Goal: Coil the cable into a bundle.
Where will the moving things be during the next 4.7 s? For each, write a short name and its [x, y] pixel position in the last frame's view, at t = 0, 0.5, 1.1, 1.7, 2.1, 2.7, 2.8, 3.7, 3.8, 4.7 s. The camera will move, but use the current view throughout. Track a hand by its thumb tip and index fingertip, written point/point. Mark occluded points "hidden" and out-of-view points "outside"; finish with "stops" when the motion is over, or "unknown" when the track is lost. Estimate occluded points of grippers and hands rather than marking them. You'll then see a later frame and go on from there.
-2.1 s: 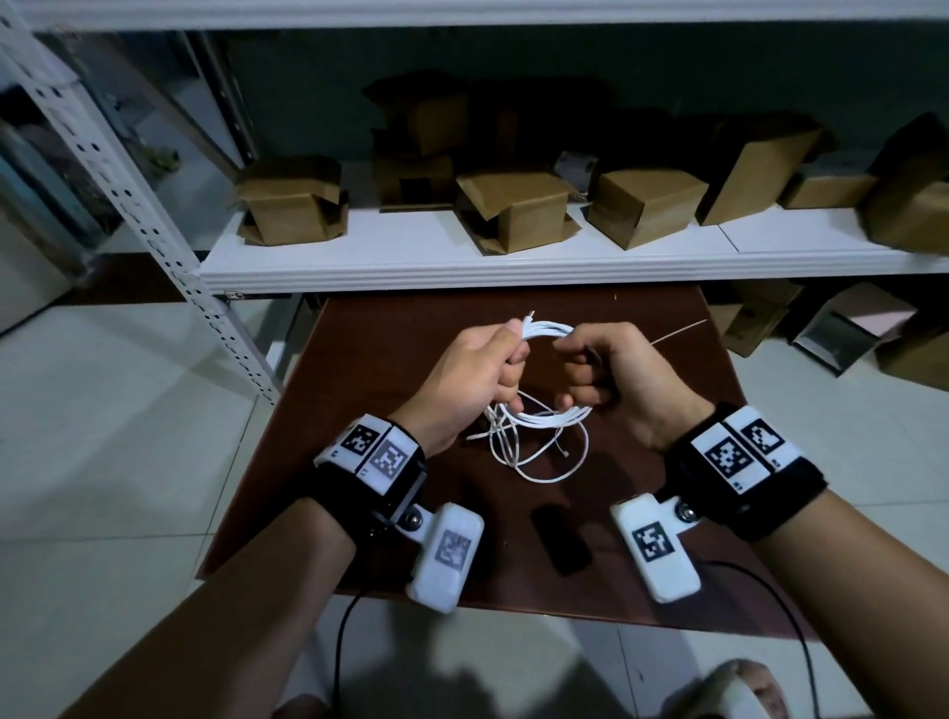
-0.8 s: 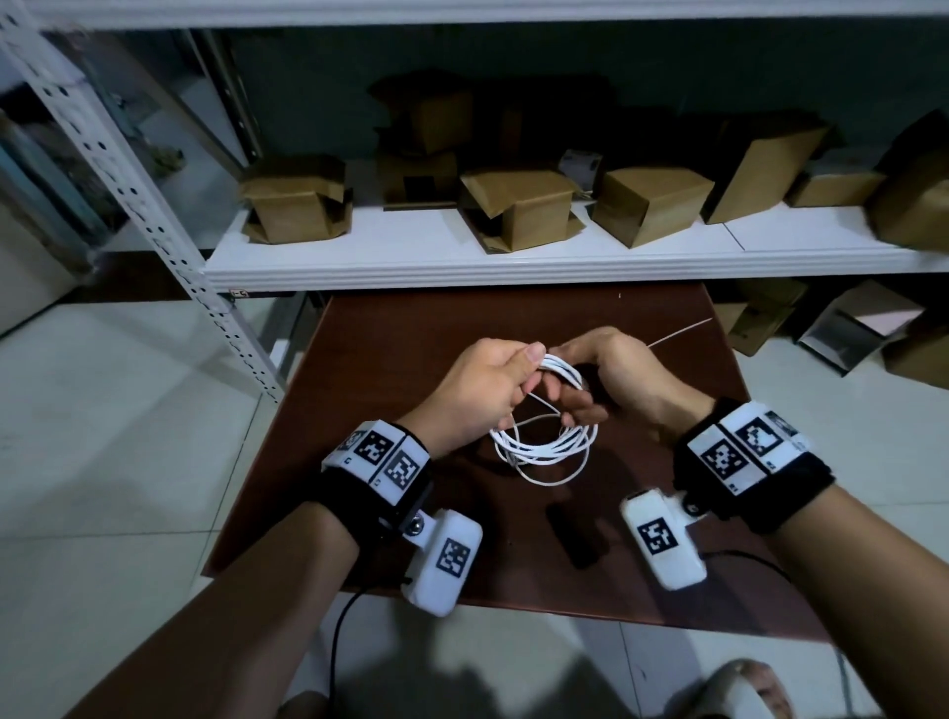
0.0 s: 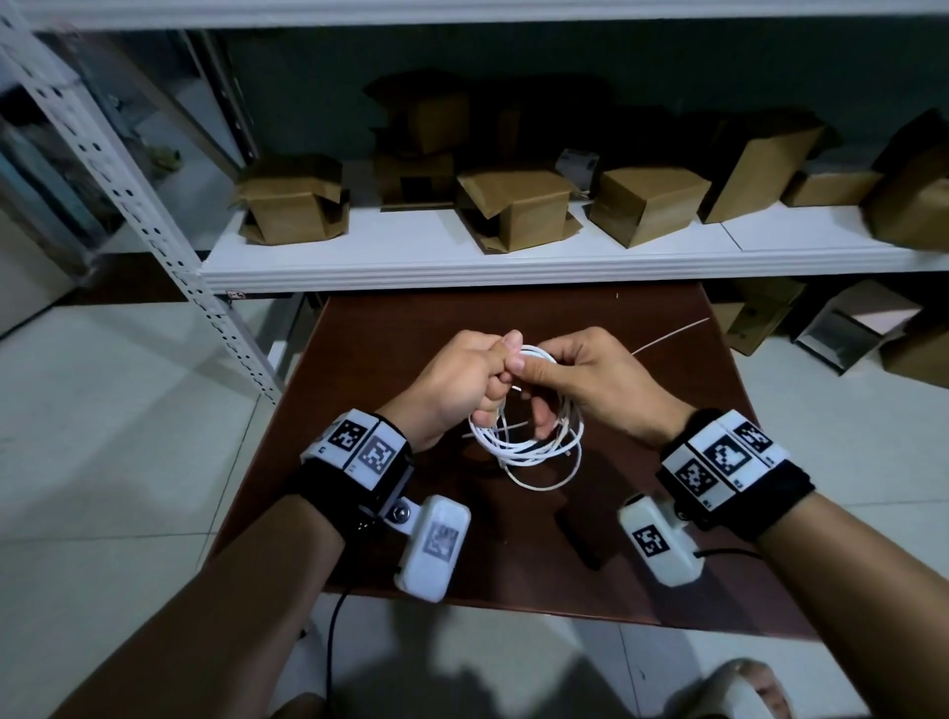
white cable: [531, 422] [531, 428] [522, 405] [518, 445] [536, 406] [521, 409] [520, 414] [515, 419] [522, 417] [525, 403]
left hand: [517, 334]/[505, 369] [533, 336]/[520, 389] [500, 302]/[499, 348] [536, 346]/[511, 394] [529, 306]/[524, 350] [512, 301]/[503, 345] [517, 303]/[506, 351] [530, 399]/[514, 378] [527, 430]/[506, 378] [510, 414]/[506, 387]
right hand: [512, 356]/[513, 387] [529, 330]/[525, 397] [547, 298]/[557, 347] [530, 395]/[547, 403] [563, 333]/[590, 337] [549, 340]/[591, 354] [547, 348]/[579, 360] [530, 363]/[536, 382] [530, 359]/[523, 378] [525, 359]/[536, 377]

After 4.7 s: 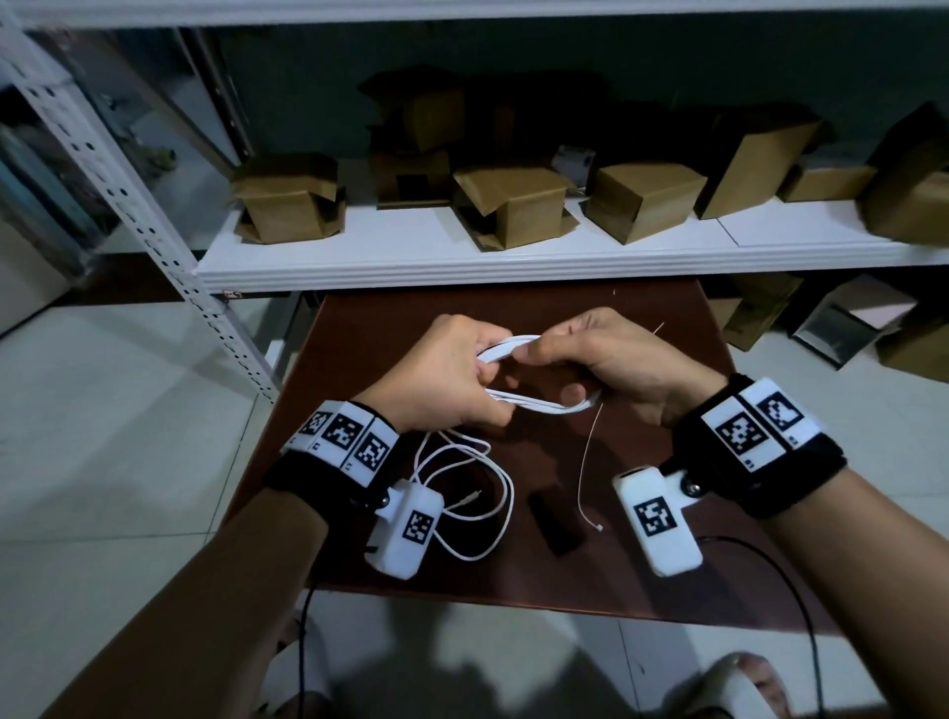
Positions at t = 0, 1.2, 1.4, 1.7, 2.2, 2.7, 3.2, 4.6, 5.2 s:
white cable: [522, 400] [525, 397] [523, 400] [519, 410] [518, 429] [520, 411] [521, 435] [548, 371] [605, 304]
left hand: [508, 412]/[503, 385] [497, 301]/[511, 341] [500, 312]/[503, 341] [505, 316]/[502, 349] [532, 327]/[512, 364] [513, 312]/[503, 358] [544, 342]/[519, 389] [542, 415]/[537, 362] [423, 386]/[432, 397]
right hand: [522, 356]/[533, 374] [543, 322]/[565, 333] [545, 323]/[581, 338] [541, 341]/[579, 354] [534, 363]/[534, 369] [544, 340]/[575, 350] [540, 382]/[530, 397] [591, 316]/[616, 322] [672, 275]/[713, 285]

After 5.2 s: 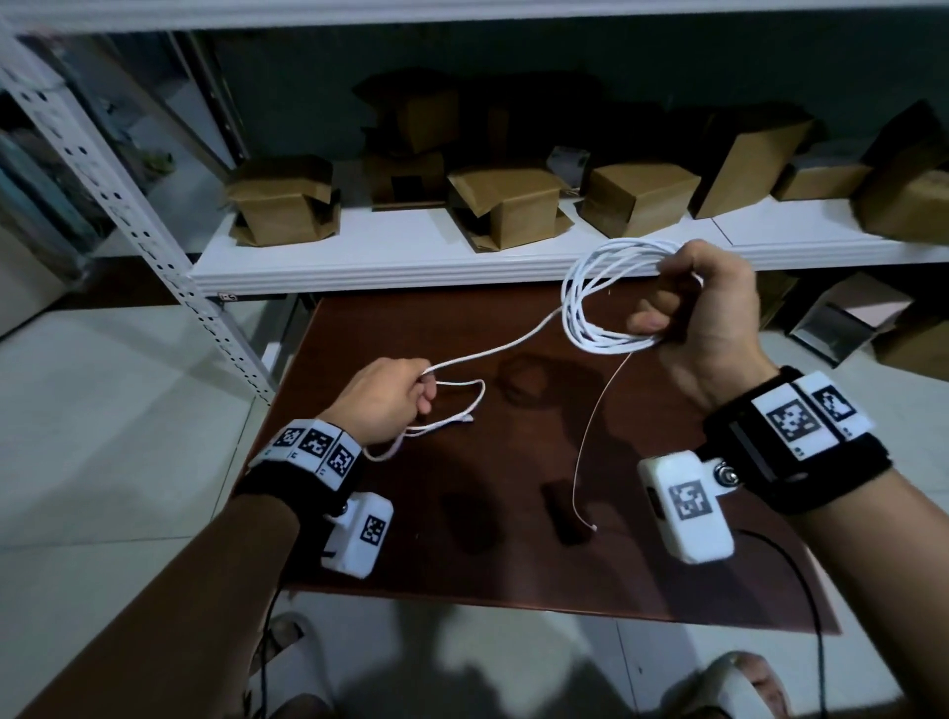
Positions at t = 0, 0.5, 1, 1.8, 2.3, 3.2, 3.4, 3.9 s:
white cable: [596, 304] [555, 335] [529, 358] [531, 359] [537, 355] [527, 361] [518, 372] [528, 432]
left hand: [416, 387]/[426, 398] [487, 418]/[444, 327] [485, 393]/[436, 273] [517, 414]/[537, 378] [515, 333]/[528, 349] [485, 299]/[487, 322] [485, 308]/[480, 332] [533, 353]/[516, 379]
right hand: [661, 275]/[701, 284] [612, 300]/[644, 304] [574, 320]/[604, 329] [577, 321]/[603, 324] [577, 319]/[604, 328] [555, 310]/[584, 318] [547, 323]/[585, 338] [531, 376]/[547, 379]

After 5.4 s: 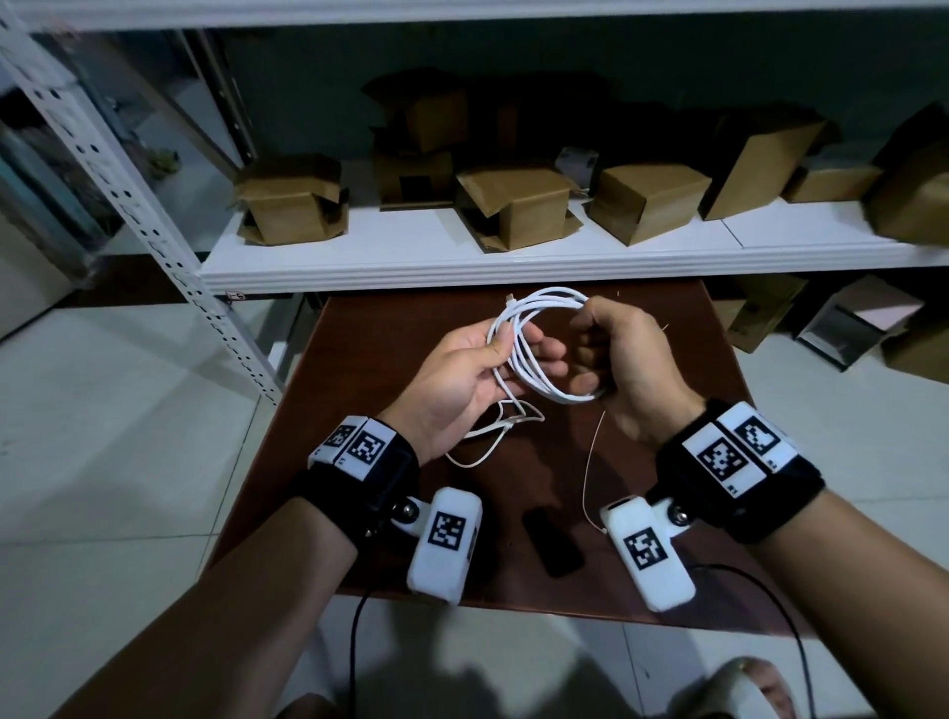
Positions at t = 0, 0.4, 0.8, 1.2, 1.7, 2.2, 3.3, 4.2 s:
white cable: [537, 360] [544, 361] [539, 381] [532, 444] [527, 462] [523, 478] [521, 400] [521, 433]
left hand: [509, 331]/[537, 343] [513, 309]/[520, 333] [513, 305]/[491, 354] [542, 363]/[512, 395] [541, 364]/[514, 416] [553, 368]/[529, 446] [504, 315]/[497, 358] [535, 344]/[511, 394]
right hand: [576, 331]/[604, 337] [575, 326]/[613, 333] [566, 336]/[610, 340] [542, 402]/[541, 400] [540, 432]/[549, 448] [539, 455]/[517, 471] [533, 355]/[539, 379] [531, 380]/[535, 411]

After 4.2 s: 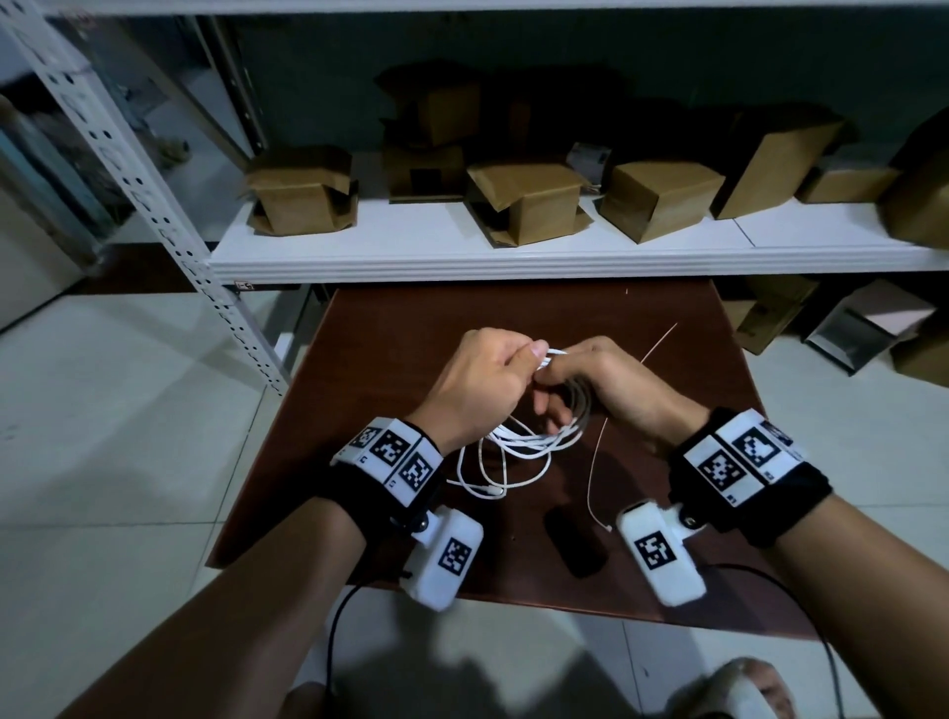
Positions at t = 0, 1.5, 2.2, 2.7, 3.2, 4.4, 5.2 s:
white cable: [529, 427] [537, 362] [542, 408] [544, 395] [556, 347] [649, 294] [634, 302]
left hand: [545, 338]/[519, 389] [502, 278]/[501, 324] [555, 323]/[518, 373] [555, 331]/[542, 365] [559, 370]/[545, 358] [417, 387]/[393, 358] [430, 345]/[410, 352]
right hand: [540, 374]/[544, 405] [590, 307]/[611, 341] [544, 373]/[546, 386] [566, 345]/[585, 347] [608, 306]/[646, 326] [728, 264]/[761, 297] [705, 273]/[736, 303]

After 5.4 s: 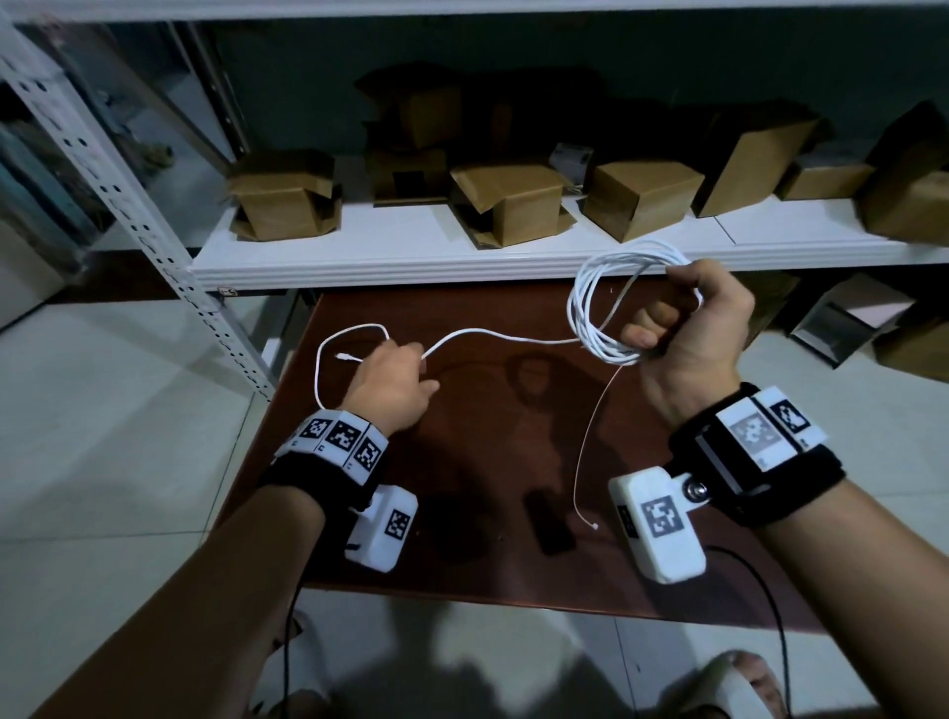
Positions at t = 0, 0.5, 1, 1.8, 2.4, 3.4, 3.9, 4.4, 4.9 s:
white cable: [601, 310] [579, 320] [529, 356] [533, 360] [515, 351] [512, 422] [511, 404] [510, 397] [518, 356]
left hand: [438, 381]/[419, 373] [466, 336]/[467, 318] [552, 326]/[540, 279] [524, 329]/[521, 354] [486, 290]/[472, 333] [531, 344]/[498, 374] [512, 318]/[484, 355] [509, 311]/[501, 352] [504, 307]/[508, 334]
right hand: [666, 278]/[693, 303] [635, 289]/[667, 316] [565, 320]/[582, 336] [560, 328]/[575, 340] [544, 324]/[585, 340] [521, 381]/[517, 383] [515, 353]/[502, 363] [514, 345]/[511, 358] [539, 322]/[573, 336]

